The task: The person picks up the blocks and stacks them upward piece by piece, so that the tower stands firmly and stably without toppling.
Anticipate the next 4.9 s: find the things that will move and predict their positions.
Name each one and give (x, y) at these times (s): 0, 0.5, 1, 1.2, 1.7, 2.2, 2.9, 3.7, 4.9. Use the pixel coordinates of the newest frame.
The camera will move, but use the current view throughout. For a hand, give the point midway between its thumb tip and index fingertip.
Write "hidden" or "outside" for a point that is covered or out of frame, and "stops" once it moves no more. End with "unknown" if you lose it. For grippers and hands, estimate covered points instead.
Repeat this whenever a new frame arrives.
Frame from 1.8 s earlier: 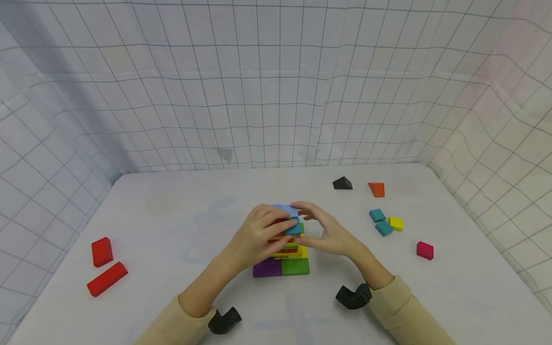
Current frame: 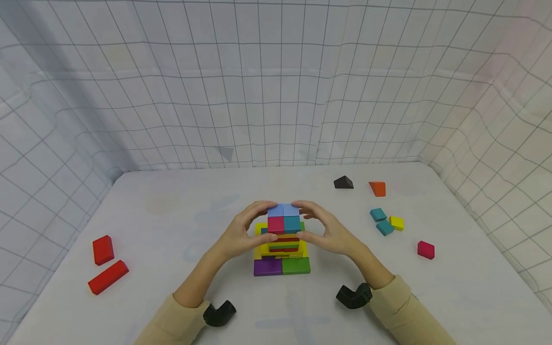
teal square block: (378, 215) (378, 214) (378, 214) (378, 215) (318, 189) (277, 207) stops
teal square block: (385, 227) (385, 227) (385, 227) (385, 227) (385, 227) (385, 227) (385, 227) (386, 228) (320, 202)
right hand: (287, 219) (333, 193) (366, 213) (365, 213) (310, 193) (270, 207) (287, 197) (372, 230) (314, 206)

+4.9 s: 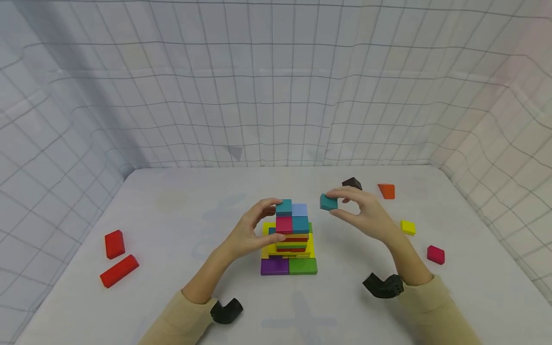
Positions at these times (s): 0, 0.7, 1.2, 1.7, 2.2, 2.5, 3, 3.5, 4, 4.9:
teal square block: (329, 202) (300, 207) stops
yellow square block: (408, 227) (408, 227) (408, 227) (408, 227) (408, 227) (408, 228) (354, 206) (291, 223) (285, 222) (284, 221)
right hand: (322, 206) (291, 209) (290, 208) (301, 201) (390, 219) (397, 229) (348, 208) (286, 227) (278, 228) (281, 228)

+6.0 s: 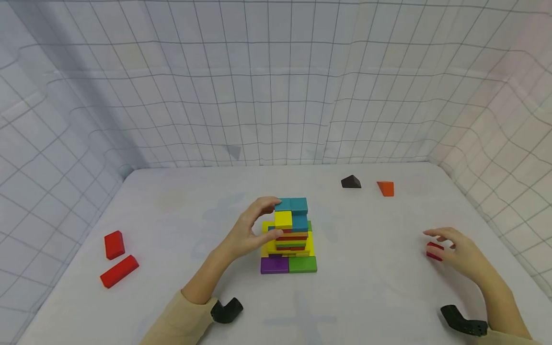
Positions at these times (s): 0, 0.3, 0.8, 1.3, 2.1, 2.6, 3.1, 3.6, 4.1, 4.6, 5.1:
magenta square block: (435, 251) (435, 250) (423, 245) (365, 219) (303, 220) stops
left hand: (272, 218) (273, 217) (273, 218) (273, 218) (273, 218) (273, 218) (273, 218) (272, 218) (229, 219) (143, 253) (114, 274)
right hand: (414, 240) (416, 250) (410, 246) (358, 223) (296, 225) (293, 223) (293, 217) stops

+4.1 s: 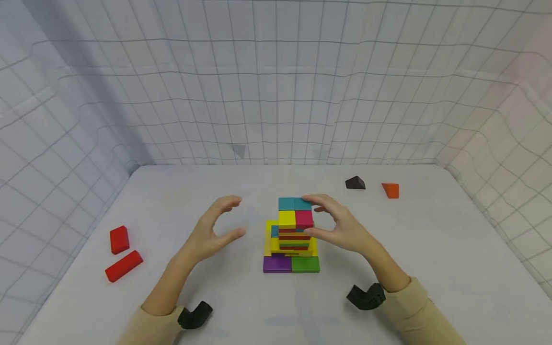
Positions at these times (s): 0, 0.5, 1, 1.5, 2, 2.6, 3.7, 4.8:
red rectangular block: (124, 266) (124, 266) (124, 265) (149, 245) (249, 199) (292, 198) stops
left hand: (233, 217) (147, 249) (119, 268) (141, 249) (236, 205) (280, 200) (266, 197) (118, 237)

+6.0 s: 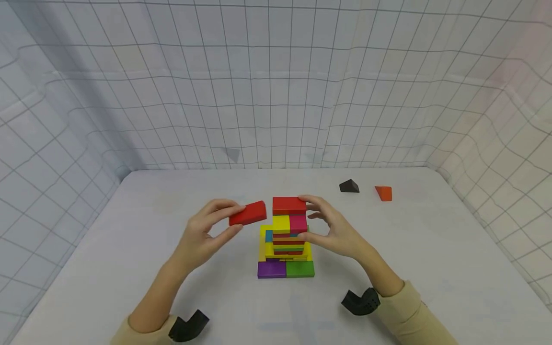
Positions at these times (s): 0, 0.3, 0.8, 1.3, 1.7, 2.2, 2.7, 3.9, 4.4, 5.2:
red rectangular block: (248, 214) (279, 222) (288, 220) stops
dark brown triangular block: (349, 187) (349, 187) (349, 187) (349, 187) (349, 187) (349, 187) (349, 187) (329, 175) (292, 197) (288, 198)
left hand: (234, 220) (265, 227) (273, 225) (277, 223) (278, 222) (271, 217) stops
right hand: (290, 216) (290, 217) (291, 216) (290, 216) (291, 216) (292, 213) (324, 183) (324, 176) (290, 197) (282, 199)

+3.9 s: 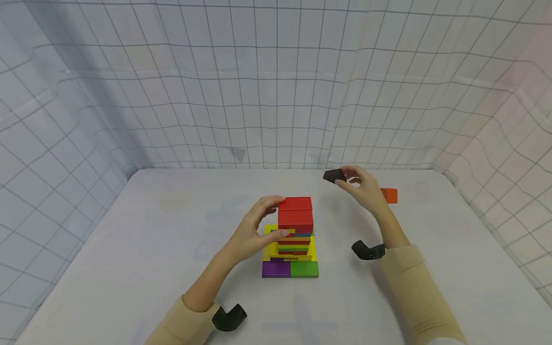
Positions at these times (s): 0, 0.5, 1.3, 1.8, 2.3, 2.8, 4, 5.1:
dark brown triangular block: (335, 176) (298, 197) (295, 199) stops
orange triangular block: (391, 196) (391, 196) (391, 196) (391, 196) (391, 196) (390, 194) (293, 198) (289, 205)
right hand: (329, 177) (296, 197) (288, 200) (289, 197) (372, 179) (380, 192) (302, 213) (289, 216)

